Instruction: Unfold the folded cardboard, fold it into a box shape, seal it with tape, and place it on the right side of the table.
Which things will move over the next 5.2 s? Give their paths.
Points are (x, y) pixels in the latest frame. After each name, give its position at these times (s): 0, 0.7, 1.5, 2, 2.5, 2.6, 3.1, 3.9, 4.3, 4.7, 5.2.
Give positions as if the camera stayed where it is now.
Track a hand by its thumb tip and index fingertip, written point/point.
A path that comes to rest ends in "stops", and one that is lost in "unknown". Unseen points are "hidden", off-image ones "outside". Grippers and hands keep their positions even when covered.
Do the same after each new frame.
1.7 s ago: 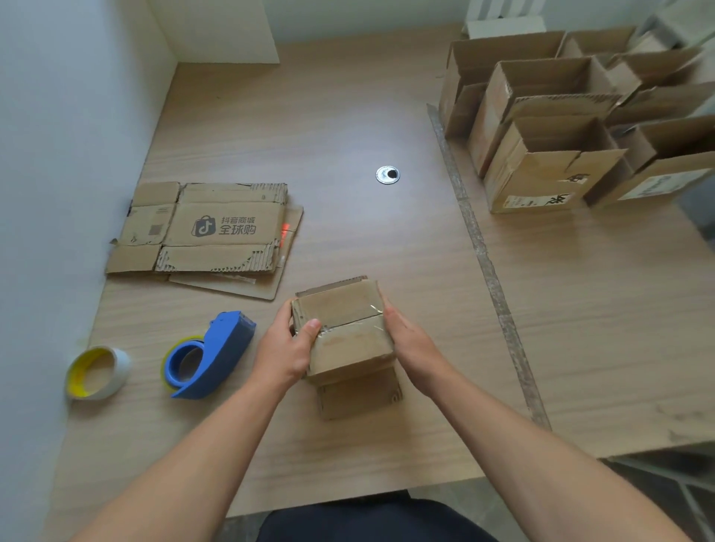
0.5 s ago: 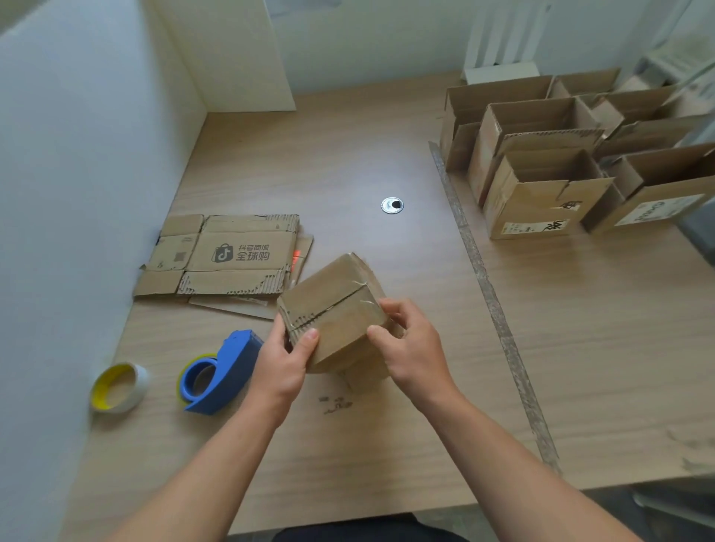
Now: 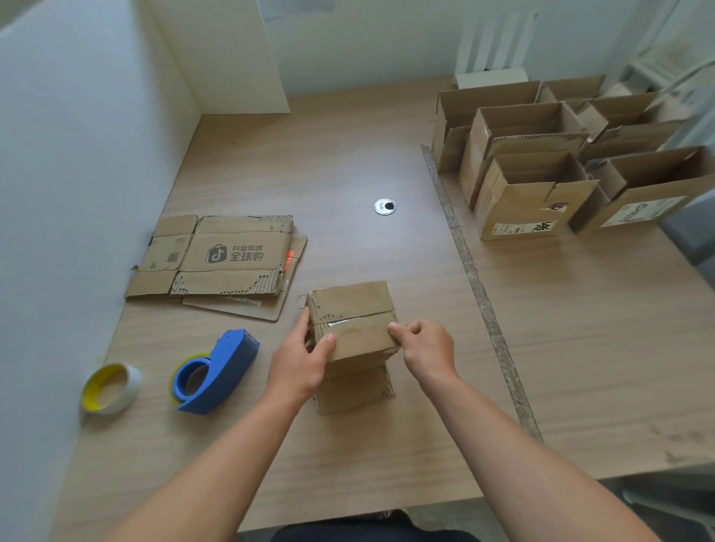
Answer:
small cardboard box with white shipping label: (352, 338) (339, 342) (331, 319) (341, 301) (337, 294) (349, 293) (355, 322) (352, 336) stops
left hand: (334, 335)/(319, 301) (307, 345)/(308, 328) (303, 336)/(279, 305) (312, 311)/(297, 289) (309, 316)/(304, 290) (312, 316)/(308, 285) (294, 316)/(314, 314) (334, 344)/(325, 319) (302, 345)/(309, 312) (299, 345)/(307, 306) (342, 404)/(325, 319)
right hand: (393, 322)/(403, 341) (372, 325)/(369, 313) (372, 302)/(370, 286) (373, 286)/(376, 279) (360, 295)/(373, 282) (373, 283)/(376, 276) (407, 302)/(394, 303) (360, 322)/(386, 284) (403, 311)/(384, 274) (400, 309)/(381, 294) (398, 307)/(382, 294)

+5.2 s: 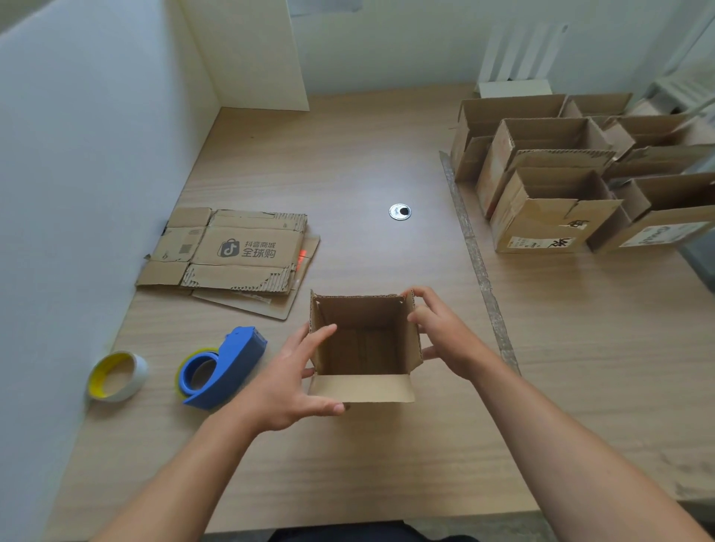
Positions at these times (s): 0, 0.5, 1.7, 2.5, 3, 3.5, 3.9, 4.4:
small cardboard box with white shipping label: (363, 346) (359, 338) (362, 329) (382, 308) (429, 326) (571, 339) (698, 288) outside
left hand: (352, 412)/(338, 323) (334, 348)/(316, 300) (344, 367)/(326, 337) (343, 330)/(339, 303) (337, 364)/(332, 316) (448, 340)/(449, 311) (604, 281)/(598, 268) (676, 258)/(658, 248)
right hand: (412, 316)/(396, 301) (404, 316)/(397, 292) (379, 380)/(400, 322) (397, 338)/(427, 300) (444, 363)/(485, 335) (598, 368)/(640, 351) outside outside

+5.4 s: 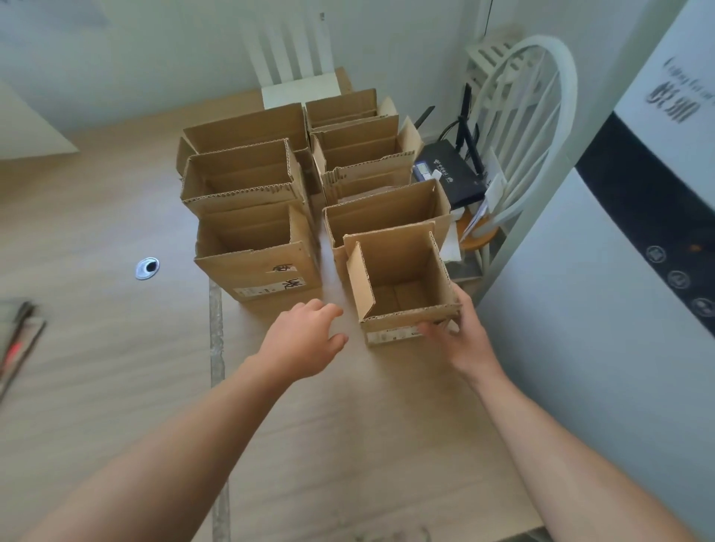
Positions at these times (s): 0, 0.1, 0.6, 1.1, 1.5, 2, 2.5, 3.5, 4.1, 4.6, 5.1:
cardboard box with Douyin logo: (11, 333) (11, 333) (11, 333) (11, 333) (11, 333) (11, 333) (11, 333) (58, 347) (77, 353) (94, 354) (117, 386)
left hand: (346, 328)/(340, 303) (344, 327)/(337, 303) (332, 332)/(325, 304) (217, 407)/(215, 369) outside outside outside outside outside outside outside
right hand: (414, 320)/(439, 280) (422, 319)/(441, 281) (441, 328)/(454, 311) (307, 405)/(323, 376) outside/(38, 501) outside outside outside/(3, 336) outside/(28, 344) outside/(23, 331) outside

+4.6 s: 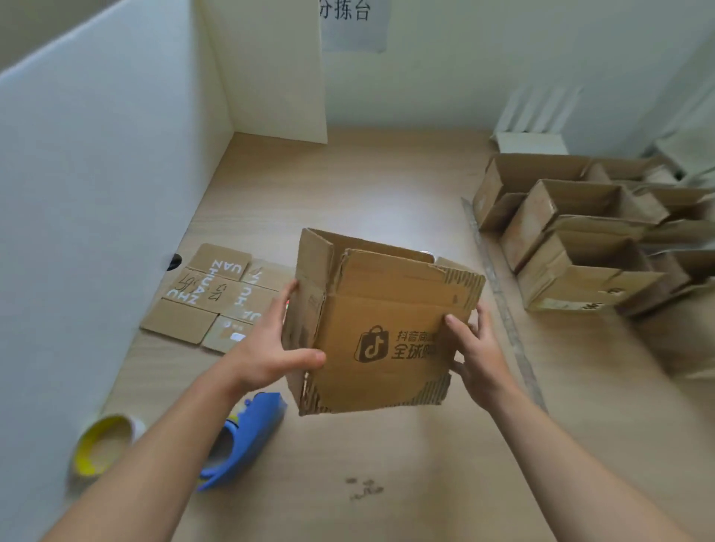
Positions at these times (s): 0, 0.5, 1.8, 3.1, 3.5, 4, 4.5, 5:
cardboard box with Douyin logo: (378, 324) (398, 358) (397, 364) (379, 400) (381, 397) (384, 397) (391, 396) (400, 397)
blue tape dispenser: (244, 438) (244, 438) (244, 438) (244, 438) (244, 438) (253, 422) (238, 429) (240, 427)
left hand: (323, 358)/(302, 279) (378, 430)/(358, 372) (376, 381)/(355, 352) (347, 405)/(328, 382) (348, 400)/(331, 385) (263, 430)/(244, 395) (258, 448)/(249, 401) (262, 437)/(249, 391)
right hand: (443, 314)/(461, 290) (511, 386)/(529, 330) (491, 360)/(501, 329) (449, 393)/(451, 372) (388, 420)/(383, 379) (386, 405)/(380, 375) (381, 406)/(378, 374) (383, 411)/(380, 379)

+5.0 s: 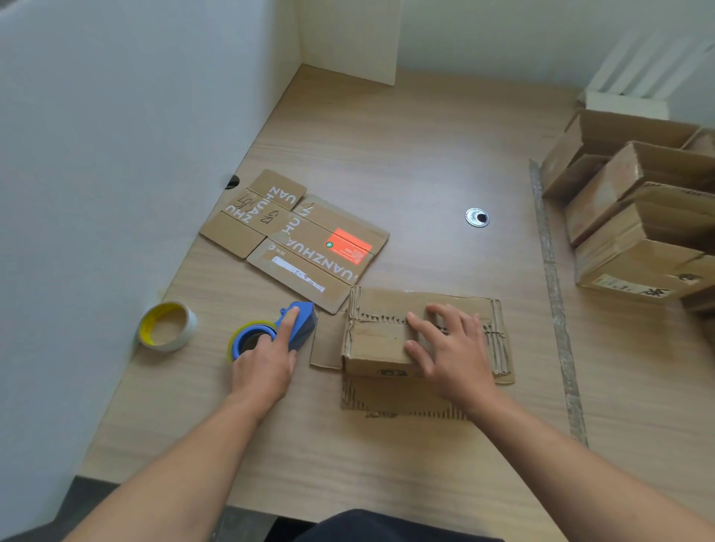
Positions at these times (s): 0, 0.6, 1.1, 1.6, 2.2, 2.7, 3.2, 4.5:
cardboard box with Douyin logo: (422, 346) (421, 347) (439, 355) (442, 354) (448, 354) (443, 356) (440, 355) (432, 365)
blue tape dispenser: (274, 335) (310, 303) (400, 322) (401, 323) (410, 316) (403, 317) (403, 315) (436, 323)
left hand: (292, 345)/(286, 303) (308, 320)/(306, 268) (376, 346)/(411, 305) (367, 343)/(413, 333) (368, 321)/(425, 334) (363, 327)/(420, 329) (367, 330)/(417, 326) (417, 331)/(462, 304)
right hand: (408, 340)/(409, 314) (413, 333)/(407, 315) (435, 325)/(426, 296) (435, 324)/(425, 311) (442, 322)/(426, 313) (434, 321)/(424, 314) (424, 317)/(425, 317) (516, 342)/(518, 355)

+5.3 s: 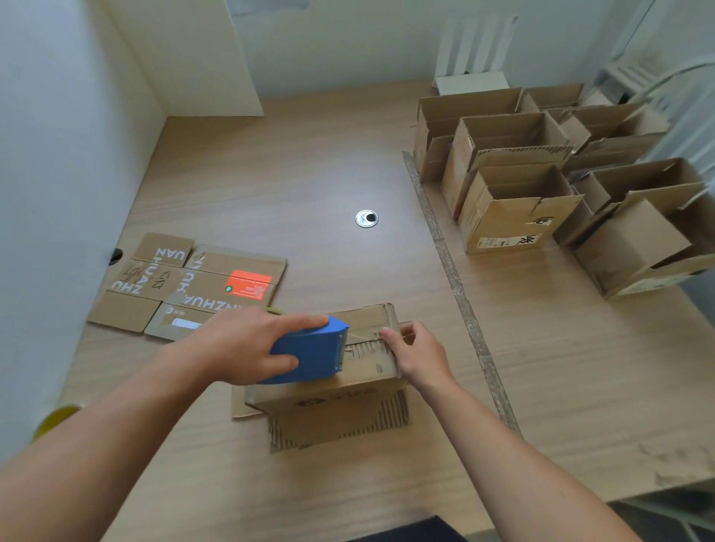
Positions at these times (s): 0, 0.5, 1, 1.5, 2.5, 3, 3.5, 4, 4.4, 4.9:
cardboard box with Douyin logo: (337, 374) (328, 369) (328, 369) (325, 369) (321, 366) (335, 353) (337, 353) (344, 345) (347, 330) (342, 315)
blue tape dispenser: (296, 350) (241, 361) (236, 360) (176, 376) (183, 386) (209, 403) (225, 422) (194, 418) (196, 405) (208, 396)
left hand: (299, 348)/(332, 308) (246, 362)/(280, 323) (241, 358)/(273, 324) (179, 376)/(221, 339) (189, 384)/(223, 353) (215, 397)/(245, 360) (229, 416)/(243, 370) (195, 407)/(201, 359) (197, 394)/(199, 347) (207, 394)/(212, 340)
right hand: (383, 326)/(396, 338) (383, 328)/(387, 297) (378, 327)/(374, 312) (377, 328)/(376, 310) (344, 325)/(349, 302) (284, 373)/(292, 337) (269, 380)/(287, 337) (275, 376)/(292, 346) (303, 388)/(301, 365) (341, 401)/(319, 364)

